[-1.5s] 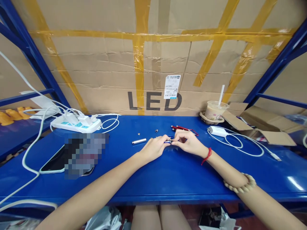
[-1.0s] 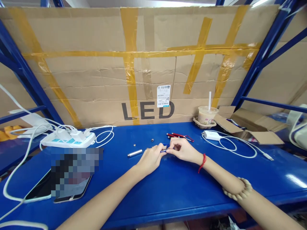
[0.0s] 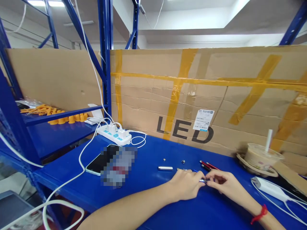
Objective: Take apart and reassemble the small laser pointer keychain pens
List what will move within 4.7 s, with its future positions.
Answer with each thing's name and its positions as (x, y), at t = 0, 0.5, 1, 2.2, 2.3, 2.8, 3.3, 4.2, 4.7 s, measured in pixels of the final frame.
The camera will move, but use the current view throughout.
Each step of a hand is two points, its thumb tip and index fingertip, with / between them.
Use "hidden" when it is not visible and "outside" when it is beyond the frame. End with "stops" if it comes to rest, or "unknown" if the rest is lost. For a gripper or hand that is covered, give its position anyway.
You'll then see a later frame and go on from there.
blue laser pointer body: (202, 181) (196, 172) (197, 171) (204, 173) (204, 173) (203, 172) (202, 175) (194, 171) (200, 174)
left hand: (203, 184)/(201, 179) (197, 175)/(195, 170) (200, 174)/(198, 170) (204, 176)/(206, 173) (202, 175)/(206, 173) (202, 175)/(203, 177) (203, 176)/(202, 180) (198, 173)/(200, 171) (203, 177)/(207, 175)
right hand: (204, 181)/(205, 181) (197, 169)/(195, 168) (199, 169)/(199, 168) (209, 176)/(209, 179) (208, 175)/(208, 179) (211, 176)/(209, 177) (207, 178)/(205, 179) (199, 171)/(199, 176) (203, 174)/(205, 182)

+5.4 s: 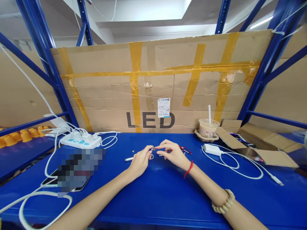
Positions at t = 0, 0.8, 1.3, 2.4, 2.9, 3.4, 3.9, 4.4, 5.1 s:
blue laser pointer body: (151, 149) (154, 156) (154, 159) (152, 154) (148, 152) (148, 153) (151, 155) stops
left hand: (151, 150)/(154, 149) (154, 157)/(156, 162) (156, 161)/(158, 162) (153, 154)/(154, 152) (153, 153)/(152, 150) (153, 153)/(150, 150) (156, 158)/(157, 157) (154, 155)/(156, 151) (155, 154)/(155, 155)
right hand: (157, 152)/(155, 149) (156, 158)/(159, 159) (155, 161)/(162, 161) (159, 151)/(158, 150) (159, 157)/(159, 153) (159, 157)/(159, 157) (154, 155)/(152, 155) (161, 147)/(160, 147) (161, 148)/(159, 147)

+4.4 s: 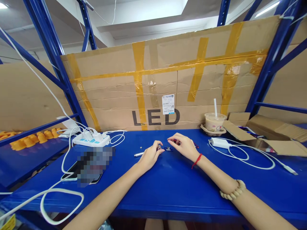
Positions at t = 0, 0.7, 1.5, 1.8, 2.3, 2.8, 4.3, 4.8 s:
left hand: (162, 149)/(163, 145) (163, 149)/(163, 150) (163, 149)/(164, 146) (163, 148)/(165, 146) (162, 149)/(164, 149) (162, 152)/(160, 156) (163, 151)/(166, 151) (162, 148)/(165, 148)
right hand: (169, 141)/(167, 141) (168, 143)/(166, 142) (164, 147)/(161, 139) (164, 146)/(162, 139) (164, 149)/(165, 150) (163, 150)/(166, 153) (164, 151)/(169, 154) (163, 147)/(164, 144)

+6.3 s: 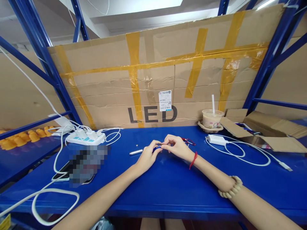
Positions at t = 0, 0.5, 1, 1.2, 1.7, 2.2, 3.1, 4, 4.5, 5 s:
right hand: (161, 146)/(164, 148) (163, 142)/(164, 143) (159, 146)/(157, 144) (159, 146)/(160, 148) (157, 147)/(162, 148) (160, 149)/(162, 148) (165, 141)/(165, 139) (160, 150)/(160, 150) stops

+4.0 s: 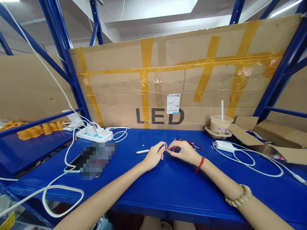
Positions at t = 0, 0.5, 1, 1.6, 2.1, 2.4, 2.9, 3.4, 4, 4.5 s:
blue laser pointer end section with keychain: (172, 149) (171, 149) (171, 150) (173, 142) (171, 143) (167, 143) (169, 155) (167, 151) stops
left hand: (166, 146)/(168, 149) (166, 146)/(167, 150) (166, 145)/(168, 149) (165, 144)/(168, 145) (164, 143)/(166, 147) (163, 145)/(166, 147) (166, 152)/(169, 153) stops
right hand: (168, 152)/(168, 151) (168, 151)/(166, 152) (168, 151)/(167, 153) (171, 142)/(167, 139) (169, 144)/(164, 140) (167, 146)/(164, 139) (167, 152)/(170, 152) stops

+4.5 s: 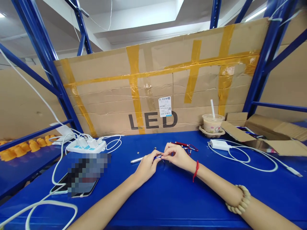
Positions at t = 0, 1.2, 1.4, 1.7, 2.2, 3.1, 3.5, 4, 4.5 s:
blue laser pointer body: (159, 156) (158, 155) (160, 155) (165, 154) (168, 152) (168, 152) (166, 152) stops
left hand: (160, 157)/(164, 156) (159, 159)/(161, 153) (159, 160)/(163, 155) (161, 162)/(160, 150) (157, 148)/(156, 145) (159, 148)/(156, 146) (159, 150)/(155, 147) (164, 151)/(163, 154) (164, 153)/(160, 158)
right hand: (160, 157)/(163, 160) (157, 154)/(161, 164) (156, 155)/(165, 166) (157, 152)/(158, 163) (158, 150)/(162, 160) (158, 152)/(161, 158) (159, 152)/(157, 150) (159, 152)/(157, 147) (160, 153)/(158, 141)

